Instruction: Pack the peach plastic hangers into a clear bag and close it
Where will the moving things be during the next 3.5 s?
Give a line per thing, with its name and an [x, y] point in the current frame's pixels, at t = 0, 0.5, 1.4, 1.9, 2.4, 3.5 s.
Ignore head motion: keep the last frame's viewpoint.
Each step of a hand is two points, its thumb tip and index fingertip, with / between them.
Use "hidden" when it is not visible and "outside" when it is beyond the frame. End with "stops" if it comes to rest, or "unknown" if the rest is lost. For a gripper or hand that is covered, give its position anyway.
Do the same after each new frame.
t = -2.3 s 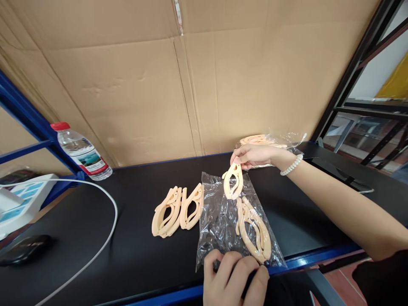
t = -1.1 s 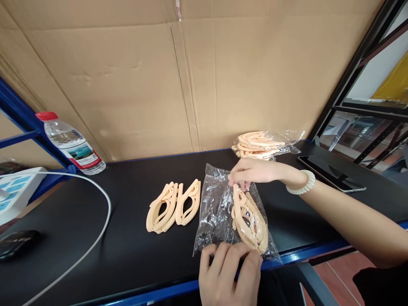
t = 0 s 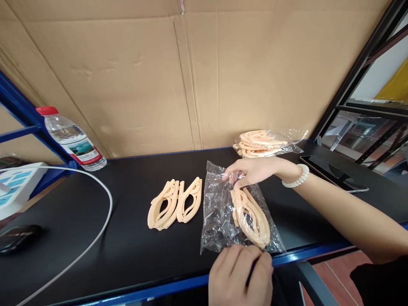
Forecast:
folded peach plastic hanger: [189, 201] [190, 203] [216, 161] [228, 166] [218, 202] [201, 212]
left hand: [263, 259]/[272, 261] [228, 255]/[231, 235] unknown
right hand: [239, 186]/[226, 185] [201, 199]/[189, 194] [225, 152]/[220, 154] [233, 156]/[229, 158] [219, 180]/[213, 185] [172, 198]/[162, 195]

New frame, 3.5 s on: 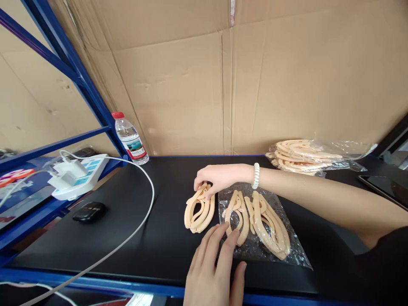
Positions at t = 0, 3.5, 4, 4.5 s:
folded peach plastic hanger: [198, 207] [237, 222] stops
folded peach plastic hanger: [203, 212] [196, 203] [248, 158] [251, 204]
right hand: [206, 198]/[197, 193] [206, 194]/[200, 192] [252, 146]/[251, 146] [246, 182]/[241, 185]

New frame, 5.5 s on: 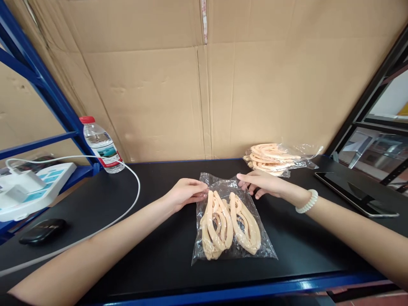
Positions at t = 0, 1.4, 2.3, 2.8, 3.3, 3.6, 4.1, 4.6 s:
left hand: [211, 185]/[208, 188] [210, 176]/[213, 183] [201, 181]/[194, 186] [198, 188]/[195, 187] [194, 188]/[197, 189] [195, 190]/[198, 195] [202, 195]/[198, 200] [205, 197]/[199, 187]
right hand: [236, 182]/[243, 190] [254, 172]/[261, 175] [242, 180]/[239, 179] [242, 185]/[238, 183] [247, 185]/[243, 184] [247, 187]/[249, 192] [242, 188]/[245, 197] [241, 190]/[239, 183]

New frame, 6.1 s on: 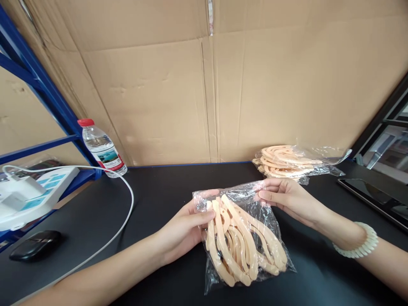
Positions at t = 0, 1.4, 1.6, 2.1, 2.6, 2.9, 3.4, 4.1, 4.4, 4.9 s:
clear plastic bag: [242, 235] [179, 170] [178, 177] stops
clear plastic bag: [294, 157] [294, 157] [294, 157] [296, 154] [256, 162] [232, 198] [232, 210] [237, 203] [238, 206] [234, 201]
left hand: [217, 212]/[220, 194] [171, 150]/[167, 147] [208, 201]/[210, 184] [232, 244]/[242, 229] [222, 175]/[235, 188] [215, 179]/[216, 175] [222, 182]/[216, 181] [224, 183]/[216, 184] [226, 180]/[216, 164] [225, 164]/[221, 159]
right hand: [257, 195]/[256, 192] [293, 150]/[290, 156] [335, 139]/[337, 142] [312, 134]/[313, 137] [281, 125]/[290, 129] [270, 185]/[271, 190] [265, 200]/[259, 206] [270, 211]/[269, 213] [276, 203]/[278, 207] [272, 197]/[265, 197]

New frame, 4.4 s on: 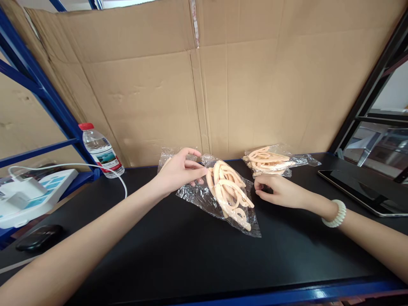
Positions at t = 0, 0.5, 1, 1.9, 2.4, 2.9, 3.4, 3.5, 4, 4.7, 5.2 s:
clear plastic bag: [222, 193] [217, 188] [218, 179] [195, 183] [172, 189] [198, 172] [211, 164] [213, 163] [215, 168] stops
bunch of peach plastic hangers: hidden hidden [236, 198] [251, 219] [247, 221] [247, 221] [247, 221] [247, 221] [247, 221] [247, 221] [237, 206]
small bunch of peach plastic hangers: hidden hidden hidden [200, 186] [182, 188] [211, 178] [276, 175] [279, 176] [271, 176] [228, 198] [235, 197]
left hand: [211, 171]/[203, 158] [210, 157]/[207, 153] [209, 150]/[207, 149] [191, 153]/[190, 151] [164, 162]/[164, 159] unknown
right hand: [258, 192]/[260, 196] [255, 187]/[250, 187] [247, 199]/[239, 178] [226, 203]/[223, 188] [187, 220]/[197, 196] [227, 195]/[228, 179] [290, 194]/[295, 183] [293, 196]/[299, 185] [283, 196]/[288, 185] [225, 219]/[234, 190] [245, 236]/[238, 179]

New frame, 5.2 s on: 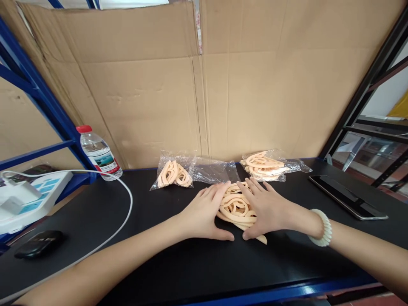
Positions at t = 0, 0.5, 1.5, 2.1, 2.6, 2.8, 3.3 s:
bunch of peach plastic hangers: [239, 212] [235, 209] [225, 188] stops
peach plastic folding hanger: hidden hidden [231, 185] [215, 207] [218, 207] [217, 210] [221, 226]
left hand: [230, 239]/[232, 184] [231, 224]/[234, 194] [224, 184]/[228, 174] [204, 194]/[201, 193] [214, 202]/[209, 192] [218, 205]/[212, 196] [222, 210]/[222, 204]
right hand: [244, 238]/[237, 183] [248, 224]/[229, 188] [242, 192]/[236, 186] [245, 206]/[240, 206] [244, 201]/[248, 209] [243, 196]/[248, 205] [247, 190]/[249, 193]

